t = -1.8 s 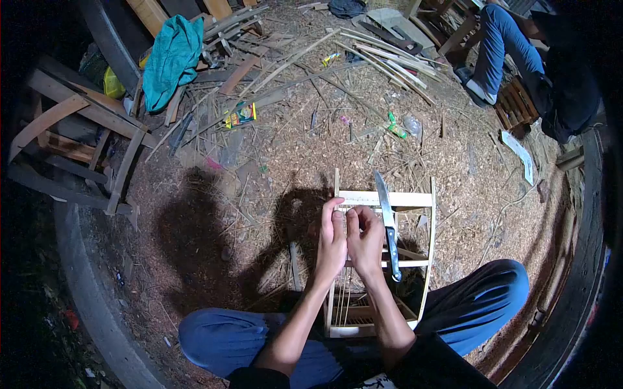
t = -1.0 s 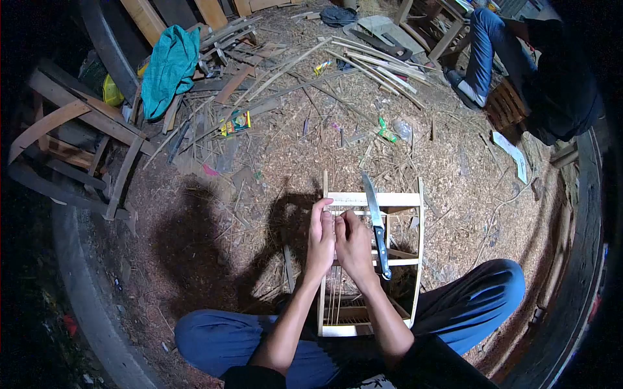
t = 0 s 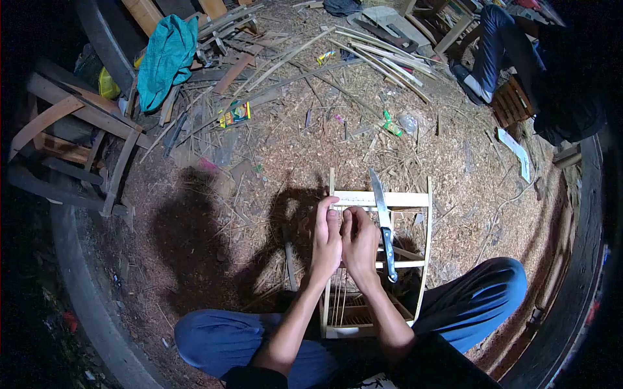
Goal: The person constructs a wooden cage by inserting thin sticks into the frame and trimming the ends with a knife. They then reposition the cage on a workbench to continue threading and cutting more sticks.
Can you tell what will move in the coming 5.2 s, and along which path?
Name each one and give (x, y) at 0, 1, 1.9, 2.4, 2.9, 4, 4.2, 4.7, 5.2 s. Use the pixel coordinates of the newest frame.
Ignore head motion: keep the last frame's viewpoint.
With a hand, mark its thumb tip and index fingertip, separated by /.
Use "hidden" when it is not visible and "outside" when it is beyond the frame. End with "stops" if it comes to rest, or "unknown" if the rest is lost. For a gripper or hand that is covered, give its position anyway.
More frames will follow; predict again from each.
right hand: (350, 211)/(349, 210) (348, 209)/(346, 214) (348, 214)/(349, 222) (346, 208)/(348, 216) (347, 231)/(351, 237) (347, 218)/(350, 226) stops

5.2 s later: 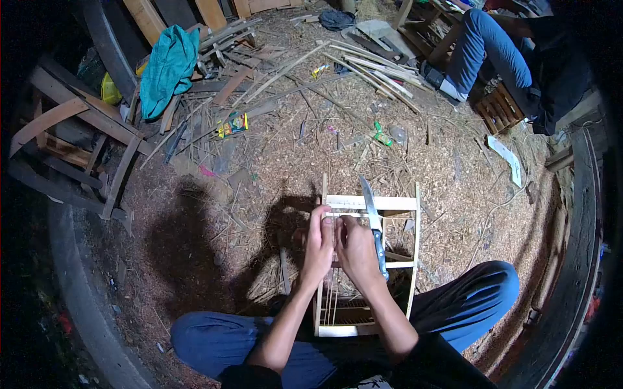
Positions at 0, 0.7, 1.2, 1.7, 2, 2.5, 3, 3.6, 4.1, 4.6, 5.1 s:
wooden cage frame: (366, 263) (367, 263) (370, 264) (359, 242) (353, 219) hidden hidden hidden hidden hidden hidden
black-handled knife: (375, 227) (369, 227) (411, 201) (406, 199) (392, 184) hidden hidden hidden hidden hidden hidden
left hand: (326, 217)/(329, 206) (339, 240)/(329, 228) (338, 235)/(332, 227) (310, 213)/(314, 211) (318, 199)/(311, 182) unknown
right hand: (338, 223)/(343, 226) (370, 239)/(387, 203) (408, 226)/(421, 202) (403, 227)/(417, 195) (403, 205)/(406, 173) unknown

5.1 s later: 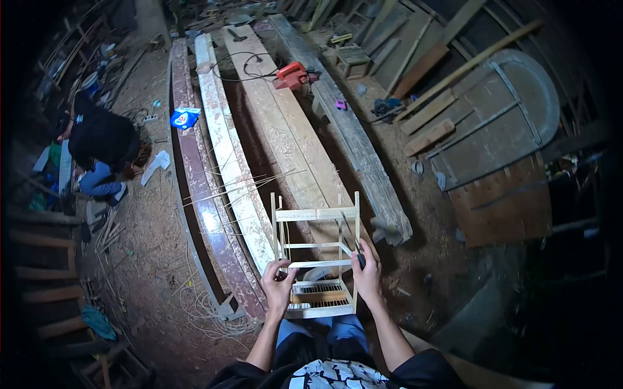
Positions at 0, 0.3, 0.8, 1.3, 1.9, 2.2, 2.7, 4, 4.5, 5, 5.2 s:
wooden cage frame: (317, 261) (334, 238) (351, 228) (308, 240) (283, 193) (282, 129) (289, 109) (291, 106) (278, 114) (283, 111) (285, 111)
black-handled knife: (354, 243) (361, 216) (381, 203) (341, 199) (303, 158) (298, 109) (299, 95) (293, 122) (273, 144) (280, 143) (278, 140)
left hand: (294, 267)/(288, 261) (314, 250)/(306, 246) (334, 252)/(316, 238) (287, 267)/(266, 242) (275, 223)/(261, 206) (276, 149)/(269, 135) (280, 124)/(274, 115) (268, 134)/(259, 128) (272, 181)/(269, 173) (266, 180)/(267, 175) (263, 177)/(265, 172)
right hand: (353, 252)/(359, 238) (365, 226)/(368, 208) (375, 216)/(380, 192) (338, 215)/(339, 189) (313, 163)/(302, 150) (305, 114)/(298, 104) (309, 104)/(304, 94) (306, 131)/(300, 121) (285, 152)/(280, 140) (289, 151)/(288, 134) (288, 152)/(287, 137)

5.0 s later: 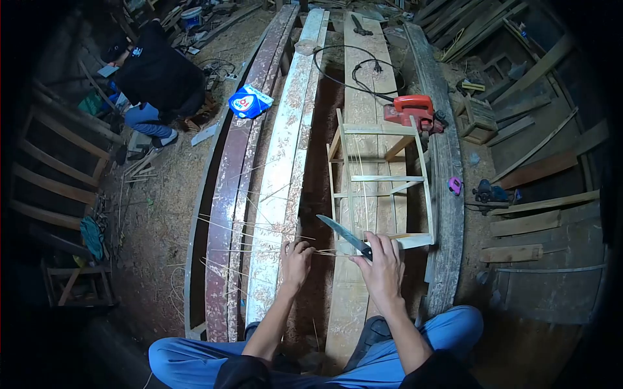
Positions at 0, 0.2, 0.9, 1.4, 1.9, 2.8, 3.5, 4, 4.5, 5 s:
wooden cage frame: (382, 183) (384, 184) (396, 189) (400, 203) (404, 229) (392, 233) (389, 231) stops
black-handled knife: (349, 236) (349, 229) (399, 228) (432, 239) (433, 258) (381, 196) (372, 179) (372, 183) (371, 176) (373, 174)
thin bamboo stick: (292, 249) (289, 248) (318, 235) (339, 254) (336, 269) (329, 236) stops
left hand: (308, 253)/(313, 246) (304, 250)/(311, 244) (332, 239)/(333, 227) (362, 252)/(354, 240) (369, 265)/(356, 264) (360, 236)/(354, 222) (355, 226)/(353, 206) (357, 225)/(346, 204) stops
right hand: (354, 257)/(368, 231) (353, 256)/(365, 233) (396, 243)/(421, 216) (432, 254)/(441, 248) (430, 266)/(440, 259) (381, 211)/(384, 217) (364, 193)/(364, 194) (361, 199)/(361, 202) (361, 193)/(360, 196) (363, 188)/(362, 194)

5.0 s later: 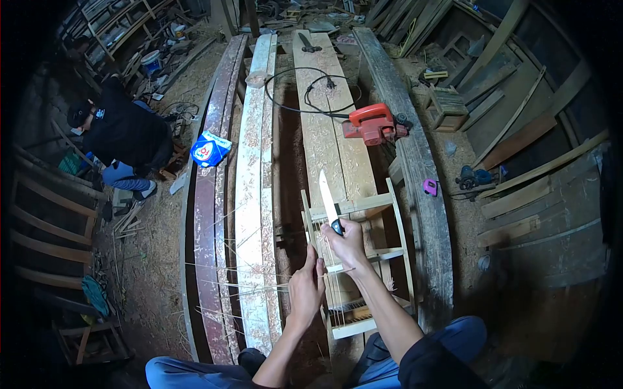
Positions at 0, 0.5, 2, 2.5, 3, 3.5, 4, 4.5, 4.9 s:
black-handled knife: (331, 206) (396, 244) (293, 319) (258, 340) (295, 329) (344, 256) (269, 335) (257, 353) (323, 296)
thin bamboo stick: (302, 278) (311, 290) (239, 323) (280, 331) (316, 304) (269, 326) (271, 327) (285, 337) (269, 326)
left hand: (321, 260)/(309, 242) (340, 278)/(315, 248) (239, 333)/(264, 323) (271, 344)/(283, 340) (310, 327)/(316, 331) (267, 338)/(279, 343) (268, 338)/(280, 346) (279, 345)/(284, 355) (262, 337)/(274, 339)
right hand: (323, 222)/(324, 229) (401, 260)/(409, 255) (300, 341)/(318, 320) (268, 355)/(295, 340) (313, 340)/(345, 318) (356, 283)/(384, 277) (278, 349)/(321, 332) (274, 362)/(310, 344) (333, 322)/(360, 302)

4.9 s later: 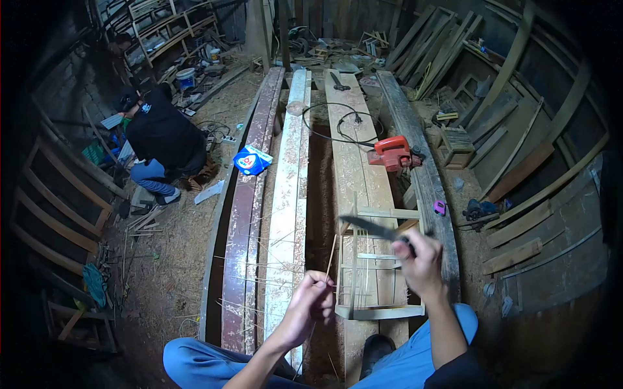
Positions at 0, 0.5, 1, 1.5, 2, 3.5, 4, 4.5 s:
black-handled knife: (378, 230) (405, 238) (344, 251) (350, 252) (323, 285) (319, 293) (328, 278) (322, 292)
thin bamboo stick: (329, 267) (375, 266) (367, 236) (355, 229) (352, 228) (362, 228) (353, 231) (360, 230)
left hand: (322, 277)/(330, 284) (352, 294)/(356, 292) (343, 286)/(349, 274) (336, 282)/(341, 265) (331, 283)/(337, 273) (334, 289)/(338, 274) (327, 292)/(332, 291) (330, 295)/(335, 272)
right hand: (388, 242)/(400, 243) (385, 237)/(386, 244) (357, 265)/(368, 266) (363, 264)/(374, 261) (341, 285)/(357, 279) (340, 294)/(360, 284) (343, 285)/(363, 273) (339, 294)/(362, 279)

